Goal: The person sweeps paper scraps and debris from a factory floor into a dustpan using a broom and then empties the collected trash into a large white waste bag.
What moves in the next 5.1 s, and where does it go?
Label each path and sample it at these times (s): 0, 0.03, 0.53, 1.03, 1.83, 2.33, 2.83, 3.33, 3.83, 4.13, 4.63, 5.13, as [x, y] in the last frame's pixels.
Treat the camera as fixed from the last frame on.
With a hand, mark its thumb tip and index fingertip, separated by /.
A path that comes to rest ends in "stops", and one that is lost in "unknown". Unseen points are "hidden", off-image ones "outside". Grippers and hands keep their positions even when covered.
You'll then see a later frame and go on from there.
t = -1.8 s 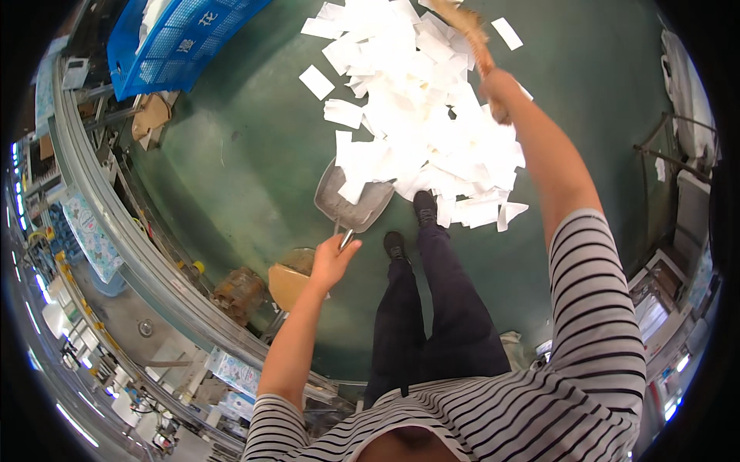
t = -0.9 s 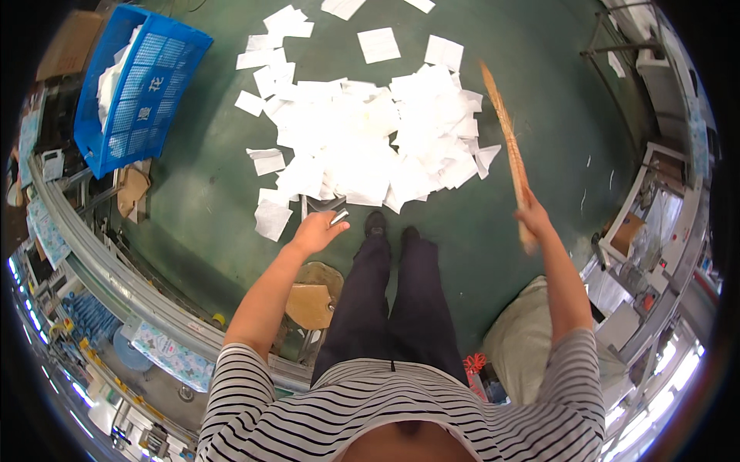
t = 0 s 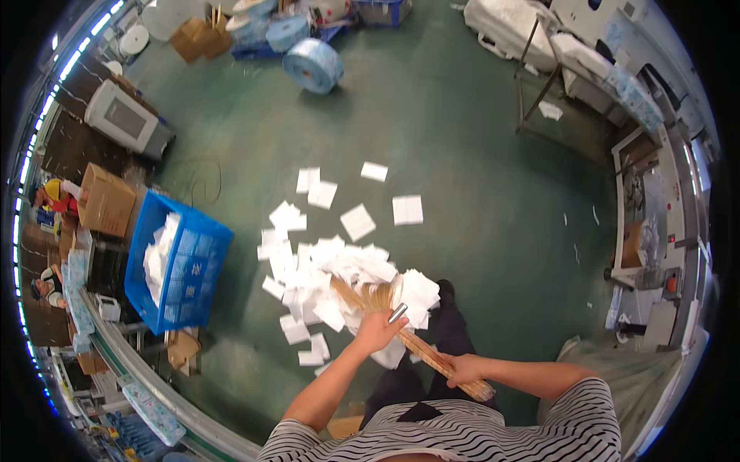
straw broom: [405, 336] [414, 321] [452, 119] [442, 22] outside outside outside outside outside outside [411, 7] [402, 47]
long-handled metal dustpan: [376, 310] [383, 287] [430, 78] outside outside outside outside outside outside outside outside [441, 24]
pile of white paper scraps: [364, 289] [374, 276] [395, 128] [412, 44] outside outside outside [338, 279] stops
left hand: [408, 315]/[396, 318] [413, 304]/[400, 306] [450, 86]/[436, 99] outside outside outside outside outside outside outside outside [480, 4]/[476, 4]
right hand: [451, 380]/[441, 347] [459, 370]/[448, 337] [525, 167]/[500, 146] [491, 38]/[480, 35] outside outside outside outside outside outside outside/[397, 7] [386, 33]/[387, 45]

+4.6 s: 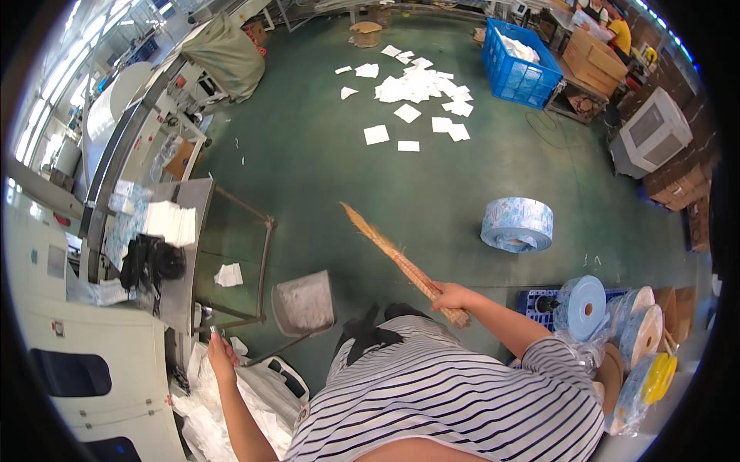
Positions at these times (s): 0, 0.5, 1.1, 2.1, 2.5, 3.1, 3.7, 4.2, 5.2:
straw broom: [399, 259] [399, 161] [400, 112] [409, 81] [424, 66] [462, 81] [425, 53] [414, 50] [395, 47]
long-handled metal dustpan: [303, 305] [339, 161] [361, 117] [381, 66] [371, 57] [380, 57] [389, 41] [387, 43] [373, 57]
pile of white paper scraps: [416, 88] [416, 88] [416, 88] [416, 88] [416, 88] [416, 88] [416, 88] [392, 93] [386, 108]
left hand: [211, 334]/[225, 347] [264, 190]/[270, 204] [331, 123]/[335, 131] [329, 20]/[338, 25] [338, 48]/[338, 52] [368, 54]/[362, 59] [393, 42]/[389, 46] [395, 42]/[392, 46] [381, 54]/[382, 58]
right hand: [433, 309]/[432, 285] [428, 181]/[425, 180] [419, 114]/[424, 119] [421, 86]/[424, 92] [447, 74]/[447, 79] [461, 82]/[458, 82] [426, 59]/[432, 61] [440, 43]/[438, 47] [424, 31]/[417, 34]

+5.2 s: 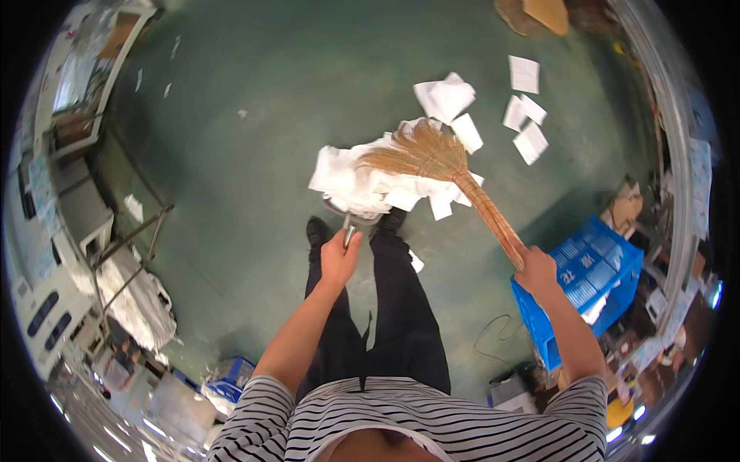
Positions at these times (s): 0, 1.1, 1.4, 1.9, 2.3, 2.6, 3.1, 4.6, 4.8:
straw broom: [465, 181] [403, 235] [396, 258] [303, 354] [241, 364] [194, 380] [162, 388] [104, 345] [105, 352]
long-handled metal dustpan: [353, 202] [399, 178] [377, 221] [233, 362] [176, 377] [157, 399] [150, 410] [102, 364] [100, 367]
pile of white paper scraps: [370, 176] [366, 153] [376, 162] [303, 208] [234, 242] [193, 304] [179, 349] [439, 208] [439, 208]
left hand: [360, 234]/[350, 245] [422, 232]/[403, 226] [401, 307]/[381, 294] [265, 396]/[254, 380] [208, 405]/[209, 393] [164, 408]/[170, 401] [139, 404]/[144, 403] [95, 347]/[95, 346] [91, 348]/[90, 347]
right hand: [521, 271]/[516, 240] [400, 314]/[410, 286] [379, 352]/[397, 321] [314, 416]/[325, 396] [287, 418]/[280, 395] [240, 422]/[227, 400] [177, 406]/[169, 392] [114, 358]/[110, 348] [114, 364]/[113, 353]

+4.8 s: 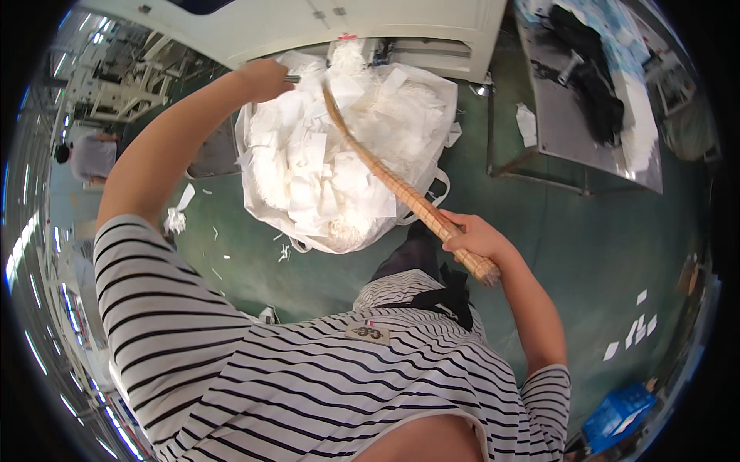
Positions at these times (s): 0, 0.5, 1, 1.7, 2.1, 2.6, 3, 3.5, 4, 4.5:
straw broom: [385, 173] [547, 304] [591, 366] [641, 379] [655, 360] [647, 349] [644, 364] [628, 384] [647, 348] [652, 398]
long-handled metal dustpan: [215, 152] [393, 282] [582, 324] [658, 339] [656, 332] [659, 329] [657, 340] [658, 341] [661, 344] hidden
pile of white paper scraps: [314, 162] [314, 162] [314, 162] [314, 162] [314, 162] [314, 162] [314, 162] [658, 341] [659, 341] hidden
left hand: [292, 90]/[278, 85] [465, 165]/[432, 145] [599, 293]/[592, 285] [666, 326]/[664, 321] [664, 323]/[661, 321] [662, 327]/[659, 325] [656, 345]/[655, 340] [654, 348]/[654, 343] [654, 356]/[654, 350] unknown
right hand: [445, 248]/[438, 214] [542, 390]/[555, 358] [562, 397]/[570, 387] [629, 389]/[628, 388] [648, 362]/[647, 363] [631, 382]/[634, 375] [634, 373]/[633, 373] [622, 392]/[619, 393] [638, 367]/[637, 361] [637, 415]/[636, 412]

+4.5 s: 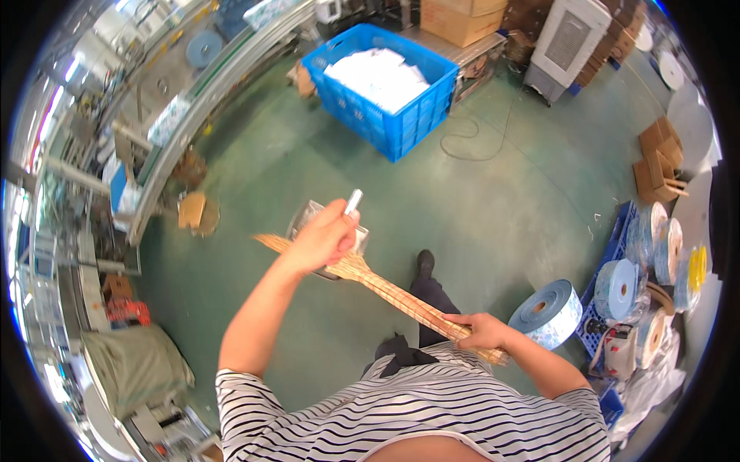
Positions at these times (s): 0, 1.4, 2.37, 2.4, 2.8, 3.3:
straw broom: [372, 281] [571, 124] [649, 168] [652, 164] [664, 163] [665, 167]
long-handled metal dustpan: [327, 237] [538, 45] [654, 132] [656, 131] [664, 145] [665, 154]
left hand: [353, 215]/[353, 226] outside [659, 123]/[656, 120] [661, 124]/[658, 121] [666, 141]/[663, 138] [664, 154]/[663, 155]
right hand: [458, 349]/[446, 316] [587, 158]/[577, 163] [652, 175]/[645, 176] [654, 171]/[648, 173] [666, 168]/[662, 169] [671, 177]/[667, 172]

